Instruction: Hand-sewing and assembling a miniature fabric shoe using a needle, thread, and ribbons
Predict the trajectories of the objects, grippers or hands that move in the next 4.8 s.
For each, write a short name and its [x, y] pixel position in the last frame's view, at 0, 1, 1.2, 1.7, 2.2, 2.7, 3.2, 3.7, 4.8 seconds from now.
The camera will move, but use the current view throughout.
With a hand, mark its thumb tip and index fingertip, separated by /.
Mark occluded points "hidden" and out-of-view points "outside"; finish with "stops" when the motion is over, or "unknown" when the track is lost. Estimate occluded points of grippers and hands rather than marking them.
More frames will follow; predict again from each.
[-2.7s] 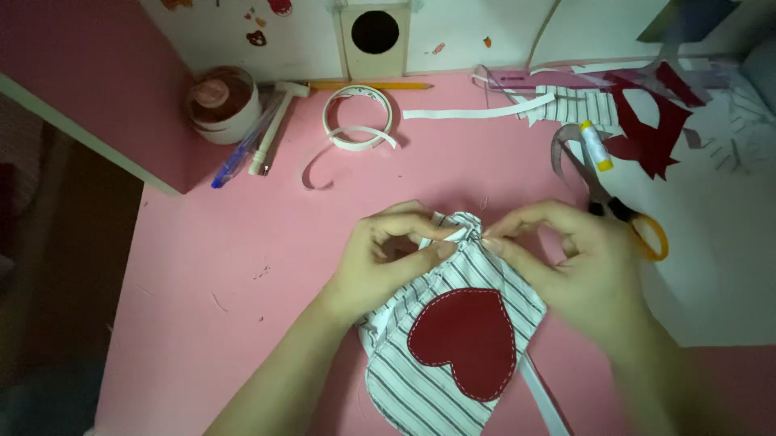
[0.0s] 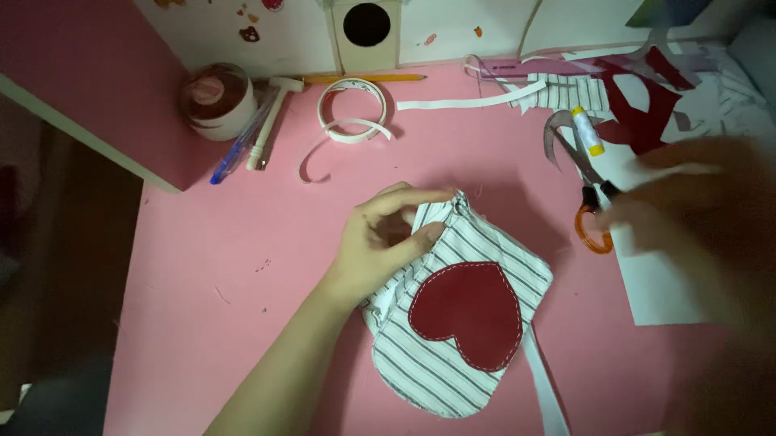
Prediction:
striped fabric shoe with red heart and ribbons: [453, 310] [463, 289] [462, 288] [461, 287] [459, 285] [456, 286] [455, 284] [453, 285] [448, 320]
sewing needle with white thread: hidden [485, 214] [485, 214] [479, 216] [478, 218] [473, 219] [473, 217] [470, 211] [444, 207]
left hand: [444, 231]/[452, 196] [449, 223]/[454, 199] [447, 224]/[454, 199] [451, 227]/[457, 199] [451, 226]/[454, 199] [451, 224]/[455, 199] [452, 224]/[452, 200] [452, 223]/[450, 197] [451, 244]/[451, 225]
right hand: [588, 214]/[606, 196] [495, 221]/[491, 212] [495, 221]/[492, 213] [492, 223]/[489, 219] [491, 224]/[491, 221] [481, 227]/[482, 222] [485, 226]/[486, 222] [480, 224]/[479, 213] [444, 208]/[443, 202]

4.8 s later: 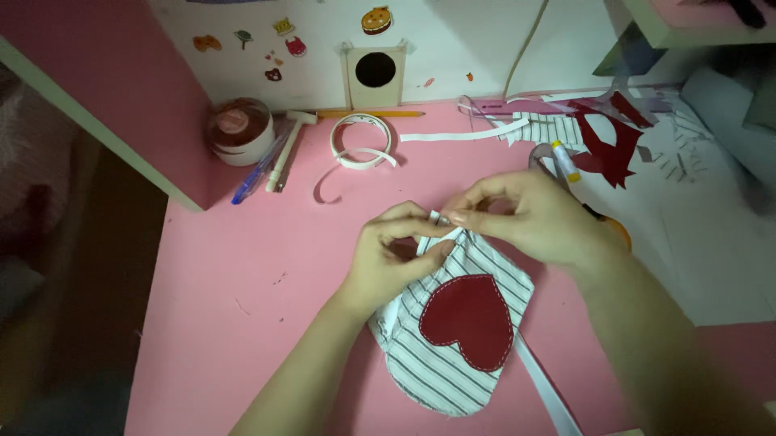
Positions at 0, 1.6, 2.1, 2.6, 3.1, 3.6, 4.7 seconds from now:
striped fabric shoe with red heart and ribbons: [452, 315] [450, 313] [450, 298] [448, 294] [450, 294] [451, 293] [448, 312]
sewing needle with white thread: [449, 217] hidden [483, 223] [470, 224] stops
left hand: [453, 249]/[453, 233] [446, 242]/[451, 211] [442, 232]/[450, 209] [441, 230]/[449, 205] [444, 233]/[451, 206] [446, 232]/[451, 206] [453, 245]/[454, 224]

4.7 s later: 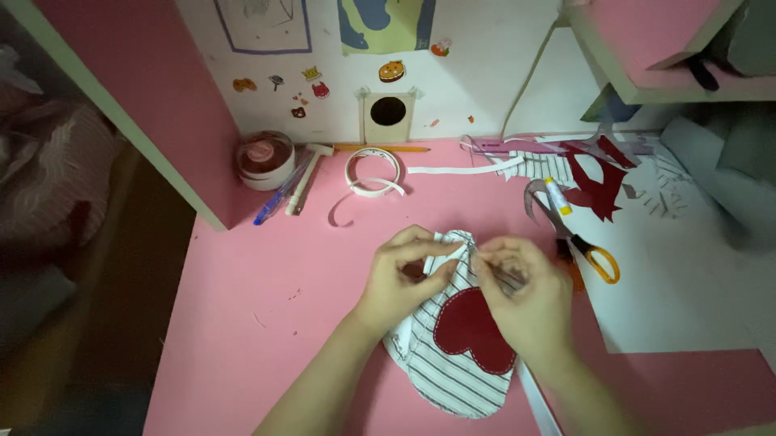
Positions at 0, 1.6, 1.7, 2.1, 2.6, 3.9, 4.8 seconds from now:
sewing needle with white thread: [473, 249] hidden hidden [481, 259] [477, 255] [472, 250] [486, 165]

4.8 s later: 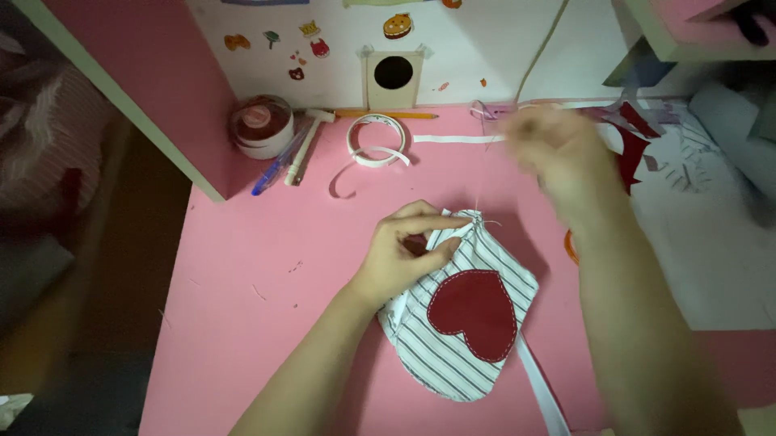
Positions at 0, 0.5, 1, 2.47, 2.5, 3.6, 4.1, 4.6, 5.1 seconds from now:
striped fabric shoe with red heart and ribbons: [458, 306] [459, 307] [458, 300] [453, 299] [454, 299] [448, 293] [453, 292] [445, 304] [441, 302]
sewing needle with white thread: [500, 128] hidden hidden [480, 220] [480, 220] [472, 222] [510, 201] [497, 207] hidden
left hand: [459, 243]/[467, 222] [458, 247]/[464, 223] [452, 237]/[461, 211] [450, 235]/[461, 211] [452, 235]/[462, 213] [445, 230]/[451, 205] [441, 226]/[452, 198] [444, 230]/[457, 213] [441, 224]/[452, 217]

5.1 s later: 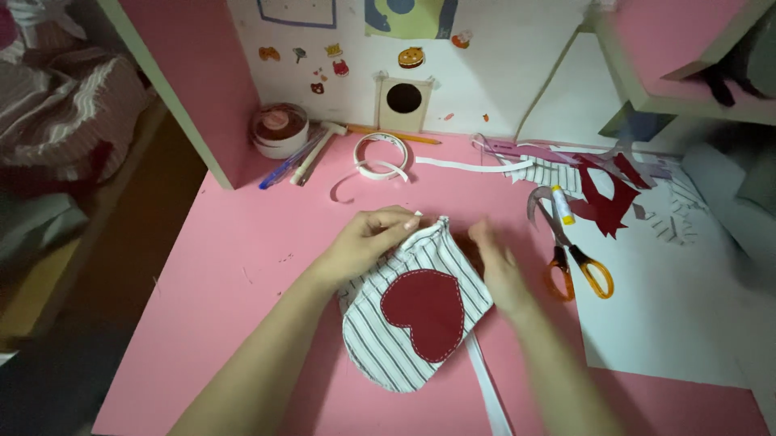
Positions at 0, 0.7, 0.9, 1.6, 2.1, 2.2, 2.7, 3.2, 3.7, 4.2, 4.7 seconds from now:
striped fabric shoe with red heart and ribbons: [413, 305] [410, 294] [414, 285] [411, 301] [408, 294] [412, 282] [447, 226] [465, 201] [397, 202] [440, 241] [447, 245]
left hand: [420, 228]/[432, 224] [408, 217]/[411, 204] [415, 229]/[424, 219] [406, 242]/[422, 215] [399, 220]/[419, 205] [395, 209]/[408, 193] [362, 164]/[413, 187] [448, 289]/[422, 185] [368, 184]/[377, 179] [400, 206]/[423, 208] [392, 195]/[397, 218]
right hand: [480, 229]/[465, 233] [465, 233]/[486, 240] [474, 227]/[491, 236] [460, 233]/[479, 241] [451, 231]/[473, 238] [459, 227]/[478, 238] [512, 208]/[490, 208] [520, 215]/[503, 210] [536, 208]/[507, 221] [496, 223]/[470, 215] [459, 230]/[473, 208]

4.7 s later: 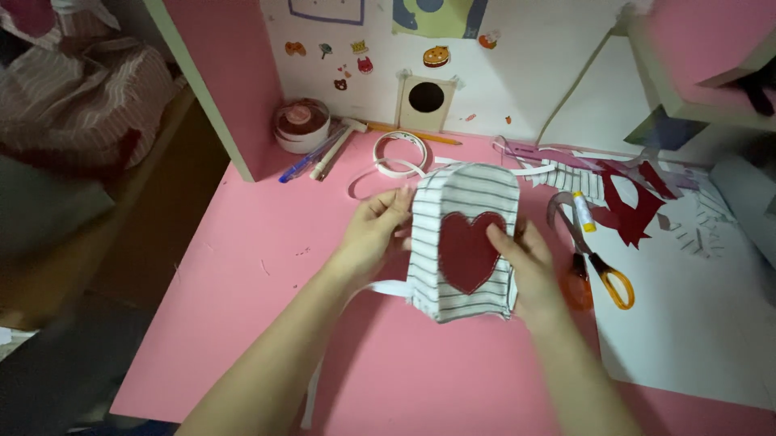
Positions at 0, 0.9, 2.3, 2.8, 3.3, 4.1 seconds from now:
striped fabric shoe with red heart and ribbons: [464, 243] [468, 242] [468, 222] [464, 242] [460, 246] [461, 266]
left hand: [411, 192]/[415, 214] [442, 224]/[445, 193] [427, 239]/[427, 212] [452, 239]/[446, 253] [439, 232]/[431, 255] [478, 248]/[436, 277]
right hand: [477, 228]/[492, 208] [487, 220]/[502, 211] [499, 257]/[553, 244] [501, 263]/[549, 244] [496, 273]/[544, 249] [485, 296]/[532, 268]

